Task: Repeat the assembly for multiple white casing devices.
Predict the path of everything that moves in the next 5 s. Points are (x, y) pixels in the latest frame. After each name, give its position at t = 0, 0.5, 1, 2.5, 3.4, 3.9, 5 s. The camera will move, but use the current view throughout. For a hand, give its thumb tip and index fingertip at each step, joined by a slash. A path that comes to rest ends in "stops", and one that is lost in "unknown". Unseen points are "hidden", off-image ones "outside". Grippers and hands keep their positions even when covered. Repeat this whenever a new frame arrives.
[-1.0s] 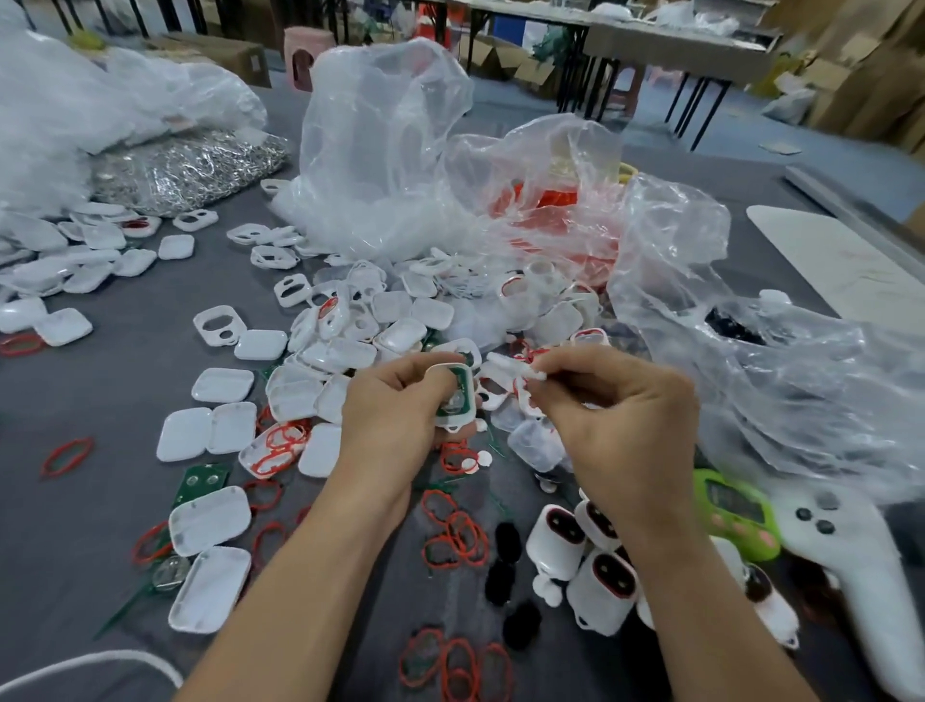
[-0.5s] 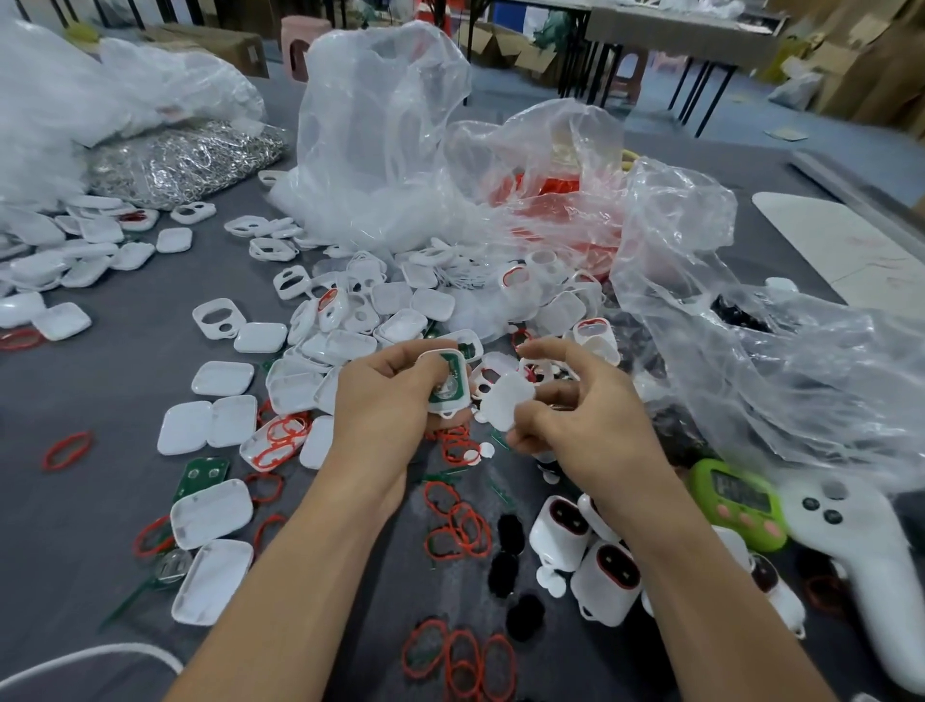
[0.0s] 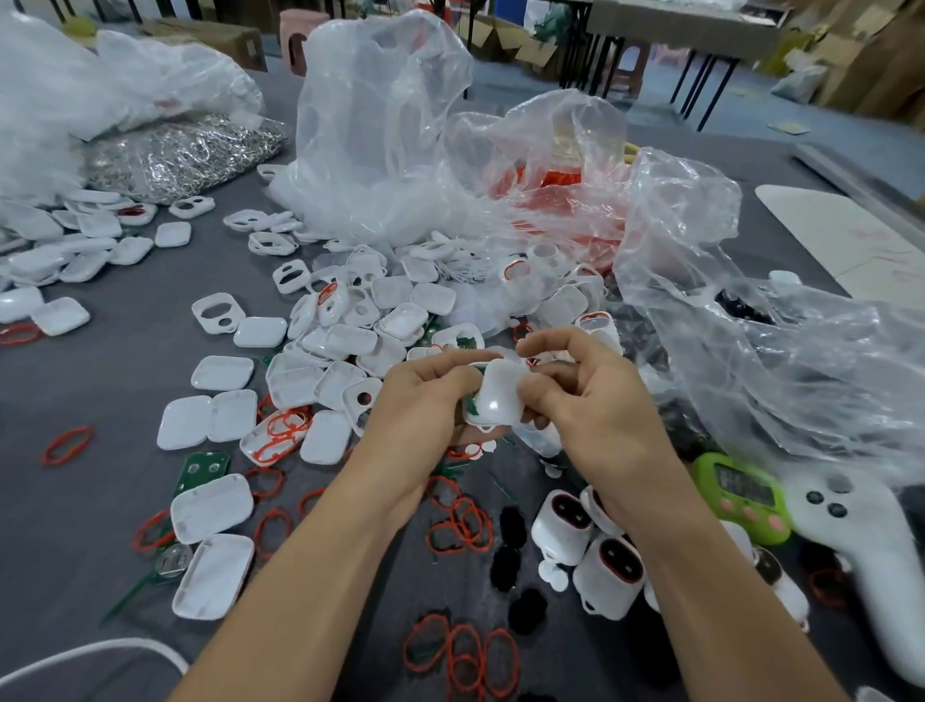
white casing with circuit board and black face: (478, 400) (499, 402) (503, 392) (501, 369) (509, 393) (500, 385) (524, 379)
white plastic back cover: (500, 391) (500, 396) (504, 388) (500, 363) hidden hidden (523, 383)
left hand: (478, 382)/(509, 368) (495, 378)/(521, 363) (496, 373)/(523, 356) (497, 381)/(506, 339) (510, 382)/(524, 354) (501, 372)/(508, 354) (526, 405)/(523, 360)
right hand: (520, 378)/(515, 356) (516, 378)/(510, 353) (506, 370)/(497, 356) (508, 377)/(499, 366) (510, 392)/(481, 383) (509, 388)/(501, 378) (540, 380)/(527, 358)

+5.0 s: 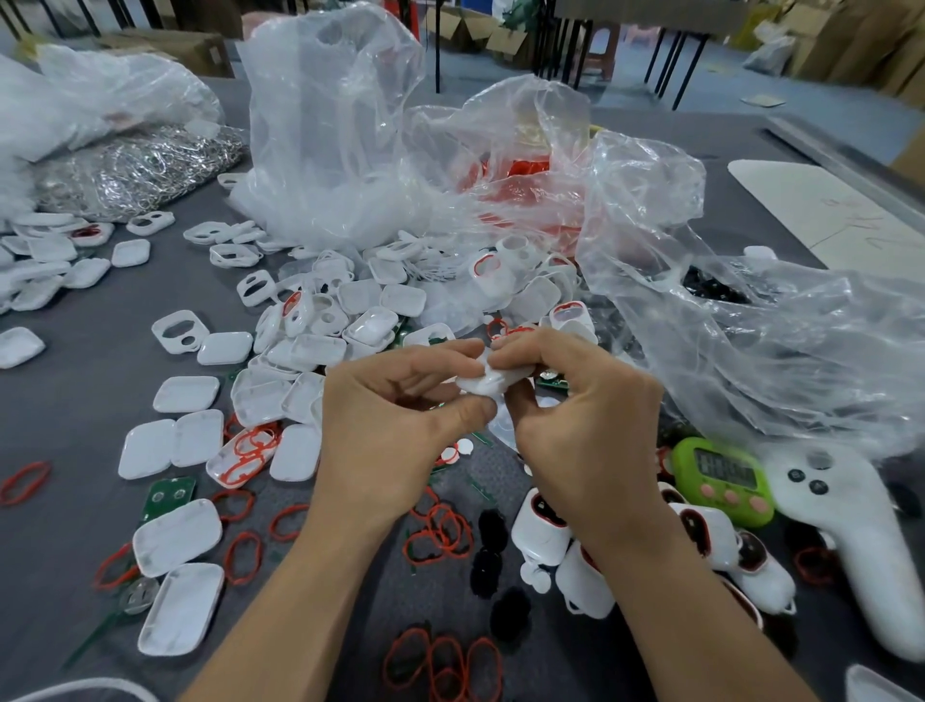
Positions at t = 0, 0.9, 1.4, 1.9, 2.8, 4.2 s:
white casing with circuit board and black face: (491, 379) (471, 385) (474, 379) (474, 390) (470, 395) (480, 392)
white plastic back cover: (490, 384) (471, 387) hidden hidden hidden hidden
left hand: (494, 406)/(486, 361) (472, 390)/(482, 368) (477, 405)/(470, 345) (489, 419)/(484, 371) (473, 378)/(474, 368) (478, 382)/(485, 363)
right hand: (510, 378)/(492, 357) (469, 399)/(477, 368) (480, 382)/(481, 360) (468, 394)/(487, 368) (479, 386)/(474, 382) (481, 404)/(478, 381)

